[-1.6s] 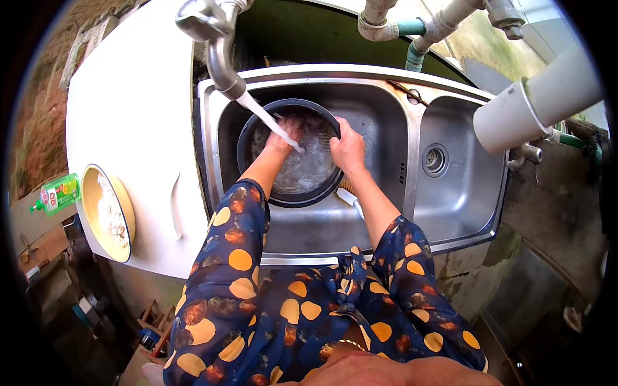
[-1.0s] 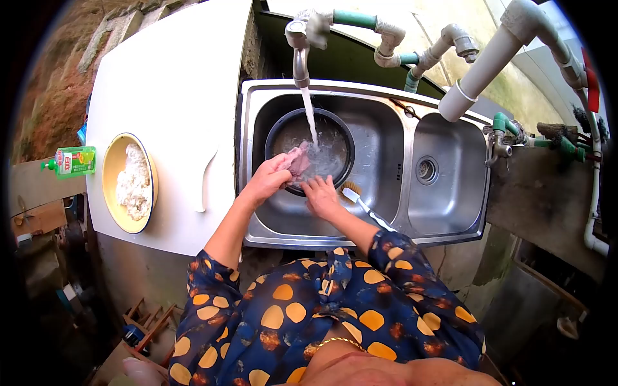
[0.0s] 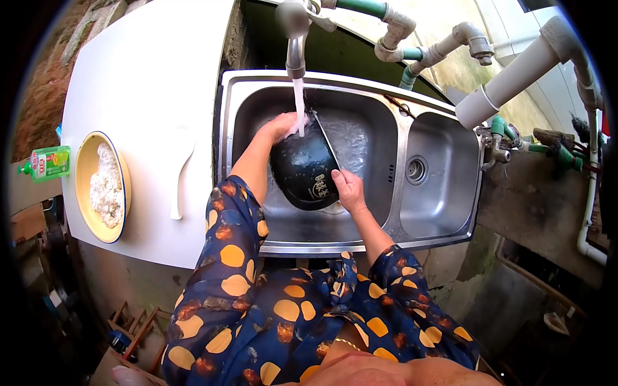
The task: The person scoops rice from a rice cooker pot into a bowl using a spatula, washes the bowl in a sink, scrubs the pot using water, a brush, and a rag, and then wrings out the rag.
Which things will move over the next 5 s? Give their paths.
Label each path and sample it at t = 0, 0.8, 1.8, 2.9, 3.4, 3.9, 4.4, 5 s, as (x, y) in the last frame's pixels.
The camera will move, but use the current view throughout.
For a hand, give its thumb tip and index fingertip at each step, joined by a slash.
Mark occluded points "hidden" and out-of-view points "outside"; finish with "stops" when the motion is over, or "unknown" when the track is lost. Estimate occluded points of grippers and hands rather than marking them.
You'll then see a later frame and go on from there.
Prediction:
black rice cooker pot: (305, 166) (293, 166) (320, 162) (307, 148) (310, 155) stops
pink rag: (298, 123) (285, 121) (271, 166) (284, 212) (271, 209) (291, 208) (423, 194) (456, 186)
metal faucet lever: (322, 21) (322, 21) (322, 21) (322, 21) (323, 22) (286, 26) stops
left hand: (309, 120)/(306, 126) (296, 115)/(297, 122) (268, 152)/(286, 143) (289, 212)/(284, 215) (270, 217)/(264, 203) (294, 225)/(294, 189) (380, 129)/(388, 131) (472, 179)/(467, 179)
right hand: (332, 172)/(337, 180) (324, 164)/(324, 173) (369, 155)/(357, 153) (299, 197)/(304, 190) (337, 51)/(352, 21) (299, 178)/(285, 158) (433, 191)/(426, 166) (457, 180)/(466, 159)

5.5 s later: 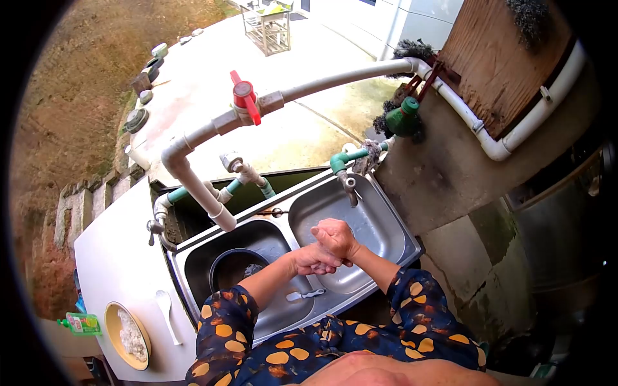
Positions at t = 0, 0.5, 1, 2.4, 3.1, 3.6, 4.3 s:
pink rag: (325, 262) (334, 239) (327, 250) (339, 229) (320, 198) (312, 210) (336, 185)
left hand: (342, 264)/(345, 260) (347, 251)/(341, 253) (342, 263)/(338, 262) (323, 229)/(328, 231) (310, 182)/(316, 197) (318, 186)/(320, 181) (324, 170)/(325, 176)
right hand: (314, 231)/(324, 238) (324, 212)/(321, 223) (317, 235)/(316, 241) (356, 244)/(340, 230) (363, 208)/(356, 197) (352, 204)/(334, 205) (384, 198)/(375, 188)

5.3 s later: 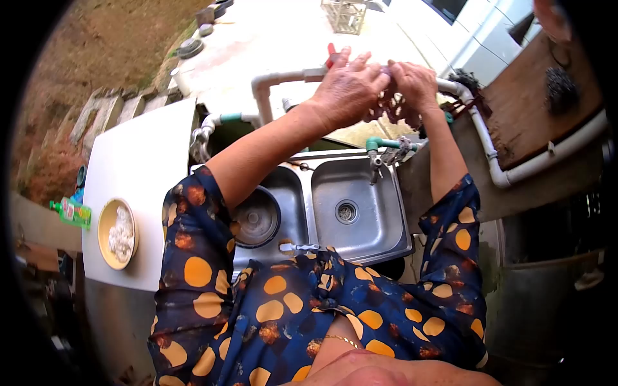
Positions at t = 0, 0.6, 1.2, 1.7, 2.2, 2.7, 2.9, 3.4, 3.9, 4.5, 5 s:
black rice cooker pot: (254, 216) (254, 216) (254, 216) (254, 216) (254, 216) (254, 216) (254, 216) (280, 208) (270, 197) (289, 198) (296, 193)
pink rag: (394, 100) (416, 94) stops
white-handled dish brush: (297, 247) (289, 243) (360, 180) (379, 173) (458, 142) (465, 160) stops
white rice spatula: (193, 224) (193, 224) (193, 224) (193, 224) (193, 224) (193, 224) (193, 224) (193, 223) (194, 249) (204, 267) (195, 290)
left hand: (376, 89)/(381, 76) (235, 279)/(231, 276) (263, 263)/(259, 259) (266, 261)/(263, 258) (280, 253)/(276, 249) (256, 249)/(252, 245) (205, 240)/(198, 234) (192, 235)/(186, 232) (201, 269)/(202, 266) (209, 279)/(213, 275) (203, 296)/(203, 292)
right hand: (391, 64)/(396, 74) (298, 245)/(294, 239) (370, 203)/(367, 190) (391, 191)/(393, 182) (468, 143)/(463, 143) (406, 168)/(402, 159) (323, 224)/(316, 214) (299, 217)/(311, 209) (302, 198)/(304, 184) (304, 221)/(305, 225) (289, 222)/(277, 223)

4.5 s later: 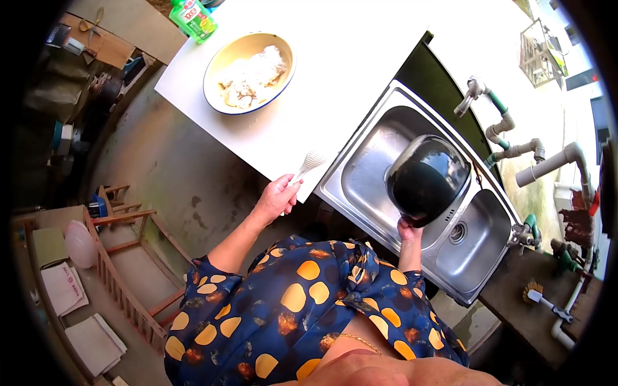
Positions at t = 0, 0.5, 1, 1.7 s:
black rice cooker pot: (428, 179) (444, 184) (450, 185) (480, 236)
white rice spatula: (303, 170) (269, 182) (279, 179) (289, 80)
left hand: (298, 186)/(303, 184) (273, 195)/(276, 190) (282, 189)/(287, 190) (286, 112)/(309, 123)
right hand: (417, 208)/(415, 213) (408, 198)/(398, 188) (413, 200)/(401, 190) (441, 223)/(432, 220)

